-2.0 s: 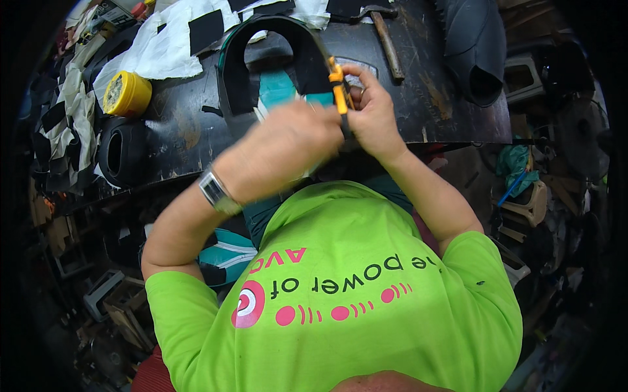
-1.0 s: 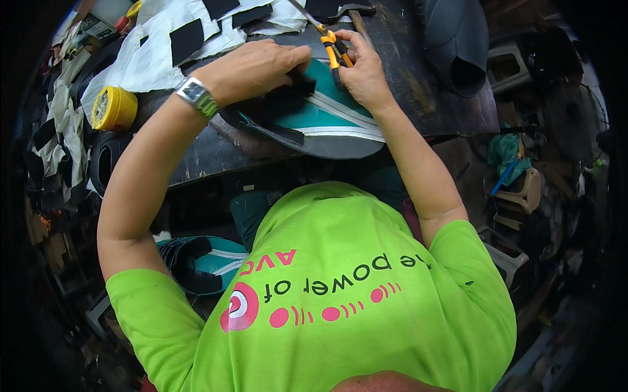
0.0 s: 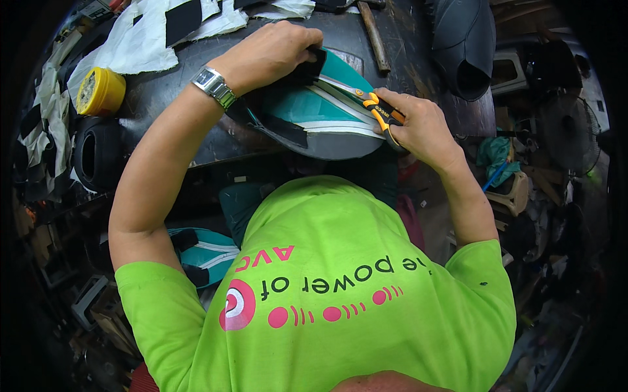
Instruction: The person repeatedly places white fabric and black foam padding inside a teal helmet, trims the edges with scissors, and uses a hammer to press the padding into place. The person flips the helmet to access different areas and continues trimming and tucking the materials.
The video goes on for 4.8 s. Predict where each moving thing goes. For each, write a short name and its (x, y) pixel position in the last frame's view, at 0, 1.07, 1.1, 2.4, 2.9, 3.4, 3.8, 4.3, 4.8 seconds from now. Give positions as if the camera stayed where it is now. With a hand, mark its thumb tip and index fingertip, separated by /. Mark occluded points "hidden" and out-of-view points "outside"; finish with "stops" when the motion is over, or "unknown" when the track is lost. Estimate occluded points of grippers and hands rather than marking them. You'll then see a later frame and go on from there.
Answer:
teal and black shoe upper: (304, 108) (301, 73) (301, 73) (290, 76) (289, 77) (288, 76) (284, 80) stops
yellow and black scissors: (371, 102) (366, 144) (363, 146) (354, 153) (352, 153) (355, 153) (348, 141) (343, 140) (344, 137)
left hand: (308, 53)/(313, 46) (283, 136)/(294, 126) (275, 128)/(286, 120) (274, 115)/(270, 94) (271, 119)/(272, 105) (267, 103)/(268, 91) (268, 121)/(271, 111) (271, 119)/(272, 108) (268, 124)/(273, 113)
right hand: (383, 120)/(375, 91) (375, 176)/(366, 149) (372, 175)/(362, 152) (365, 172)/(352, 163) (365, 174)/(352, 162) (371, 165)/(356, 159) (376, 150)/(361, 153) (370, 149)/(357, 152) (372, 144)/(355, 147)

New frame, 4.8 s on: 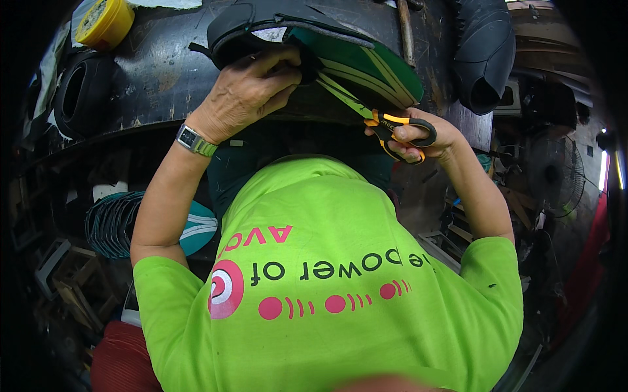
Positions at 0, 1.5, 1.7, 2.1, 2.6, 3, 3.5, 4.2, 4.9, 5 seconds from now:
teal and black shoe upper: (316, 51) (335, 15) (335, 15) (335, 15) (335, 15) (335, 15) (335, 15) (321, 3) (314, 19) (312, 17)
yellow and black scissors: (374, 118) (437, 90) stops
white fabric with black pad: hidden outside outside outside outside (394, 75) (342, 112) (314, 88) (306, 81) (309, 82)
left hand: (285, 89)/(295, 78) outside outside outside outside (366, 129)/(376, 108) (318, 115)/(321, 103) (271, 74)/(291, 45) (262, 75)/(278, 62) (260, 79)/(279, 64)
right hand: (392, 132)/(366, 132) outside outside unknown

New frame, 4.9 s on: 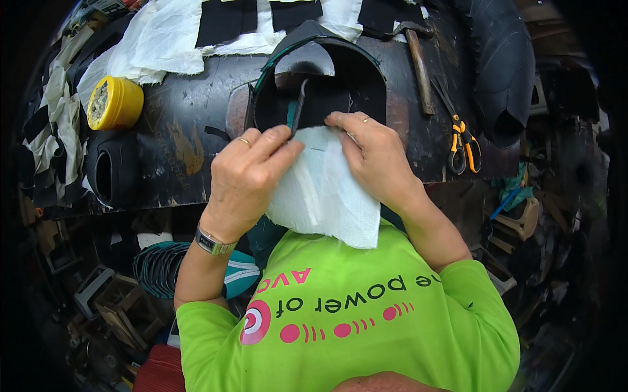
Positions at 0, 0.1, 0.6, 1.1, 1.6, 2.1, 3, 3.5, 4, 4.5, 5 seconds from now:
teal and black shoe upper: (319, 88) (316, 87) (312, 85) (307, 87) (311, 88) (309, 91) (323, 91) (284, 84) (195, 161) (258, 120) (295, 108)
white fabric with black pad: (322, 162) (325, 162) (317, 156) (316, 159) (315, 159) (313, 159) (321, 161) (313, 169) (247, 266) (305, 192) (313, 171)
left hand: (279, 158)/(292, 142) (279, 161)/(293, 145) (273, 142)/(281, 125) (266, 134)/(273, 117) (265, 140)/(275, 120) (266, 136)/(275, 119) (293, 133)/(298, 110) (301, 112)/(307, 85) (197, 194)/(216, 153) (289, 152)/(261, 108) (287, 96)/(280, 84)
right hand: (346, 136)/(331, 120) (347, 138)/(332, 122) (345, 130)/(330, 115) (344, 129)/(329, 116) (344, 131)/(328, 115) (346, 127)/(328, 114) (344, 141)/(330, 108) (336, 125)/(331, 85) (228, 252)/(193, 232) (310, 121)/(327, 62) (320, 114)/(308, 70)

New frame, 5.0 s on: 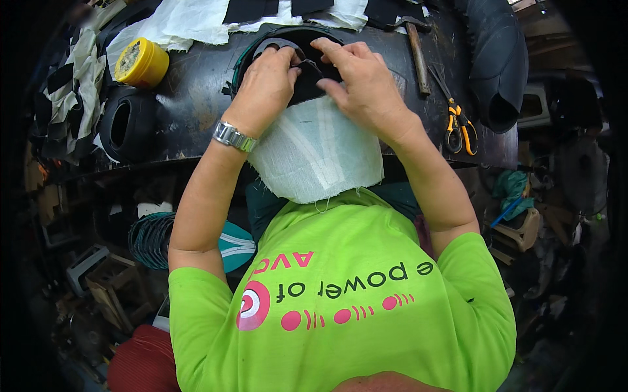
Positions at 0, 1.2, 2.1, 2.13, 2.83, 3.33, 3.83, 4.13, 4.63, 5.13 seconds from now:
teal and black shoe upper: (304, 78) (288, 84) (304, 75) (304, 76) (304, 73) (203, 122) (277, 83) (296, 80) stops
white fabric with black pad: (316, 132) (319, 127) (328, 140) (330, 141) (324, 136) (225, 229) (301, 137) (320, 140) stops
left hand: (298, 69)/(293, 59) (340, 168)/(335, 129) (325, 142)/(311, 102) (323, 139)/(310, 101) (313, 101)/(306, 74) (237, 155)/(217, 126) (287, 107)/(276, 75) (302, 115)/(308, 83) (312, 115)/(322, 99) (313, 118)/(310, 100)
right hand: (326, 83)/(318, 44) (301, 79)/(301, 65) (322, 86)/(326, 48) (325, 88)/(328, 46) (343, 98)/(360, 66) (226, 210)/(192, 182) (334, 83)/(353, 32) (368, 100)/(335, 59) (357, 104)/(336, 61) (352, 103)/(338, 86)

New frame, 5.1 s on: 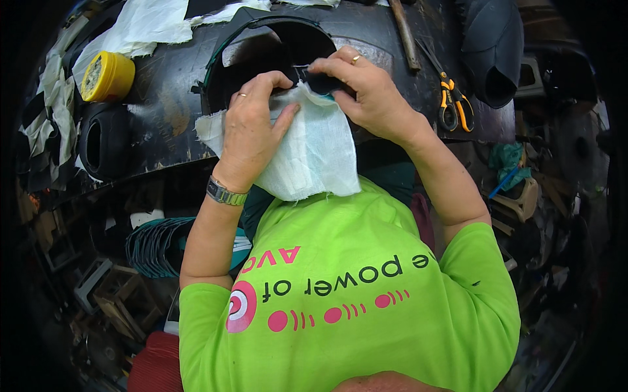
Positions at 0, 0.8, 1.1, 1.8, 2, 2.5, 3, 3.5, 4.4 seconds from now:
teal and black shoe upper: (275, 69) (276, 67) (283, 68) (285, 66) (289, 69) (287, 75) (295, 76) (295, 81) (298, 73)
white fabric with black pad: (302, 132) (298, 138) (304, 140) (320, 133) (297, 116) (313, 113) (340, 99) (338, 98) (323, 108)
left hand: (292, 107)/(286, 88) (299, 124)/(327, 99) (299, 133)/(333, 103) (317, 151)/(315, 97) (219, 85)/(238, 52) (248, 132)/(258, 111) (290, 139)/(269, 102) (258, 143)/(266, 108) (282, 139)/(290, 125)
right hand: (333, 86)/(316, 69) (337, 86)/(325, 75) (342, 93)/(331, 86) (340, 89)/(346, 27) (349, 56)/(324, 0) (335, 112)/(337, 55) (298, 137)/(289, 89) (289, 160)/(259, 131) (321, 98)/(331, 65)

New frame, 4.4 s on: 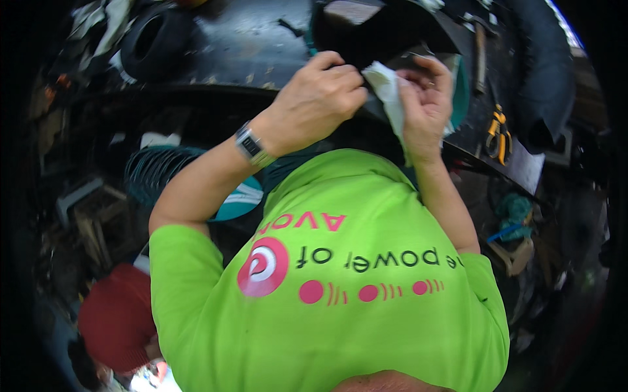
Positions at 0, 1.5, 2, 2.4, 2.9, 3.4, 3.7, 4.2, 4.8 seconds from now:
teal and black shoe upper: (388, 49) (375, 50) (380, 49) (379, 47) (379, 51) (381, 51) (382, 52) (366, 45) (366, 43)
white fabric with black pad: (397, 88) (402, 84) (387, 95) (381, 101) (383, 102) (388, 96) (387, 97) (375, 85) (378, 82)
left hand: (348, 101)/(360, 91) (347, 63)/(350, 54) (347, 83)/(354, 57) (338, 84)/(345, 50) (332, 89)/(337, 77) (341, 113)/(358, 86) (333, 114)/(351, 93) (313, 79)/(330, 55) (307, 77)/(317, 64)
right hand: (398, 79)/(418, 56) (373, 98)/(379, 65) (378, 99)/(384, 75) (365, 69)/(349, 30) (364, 85)/(349, 50) (395, 129)/(385, 87) (390, 115)/(388, 71) (363, 101)/(361, 49) (354, 94)/(354, 45)

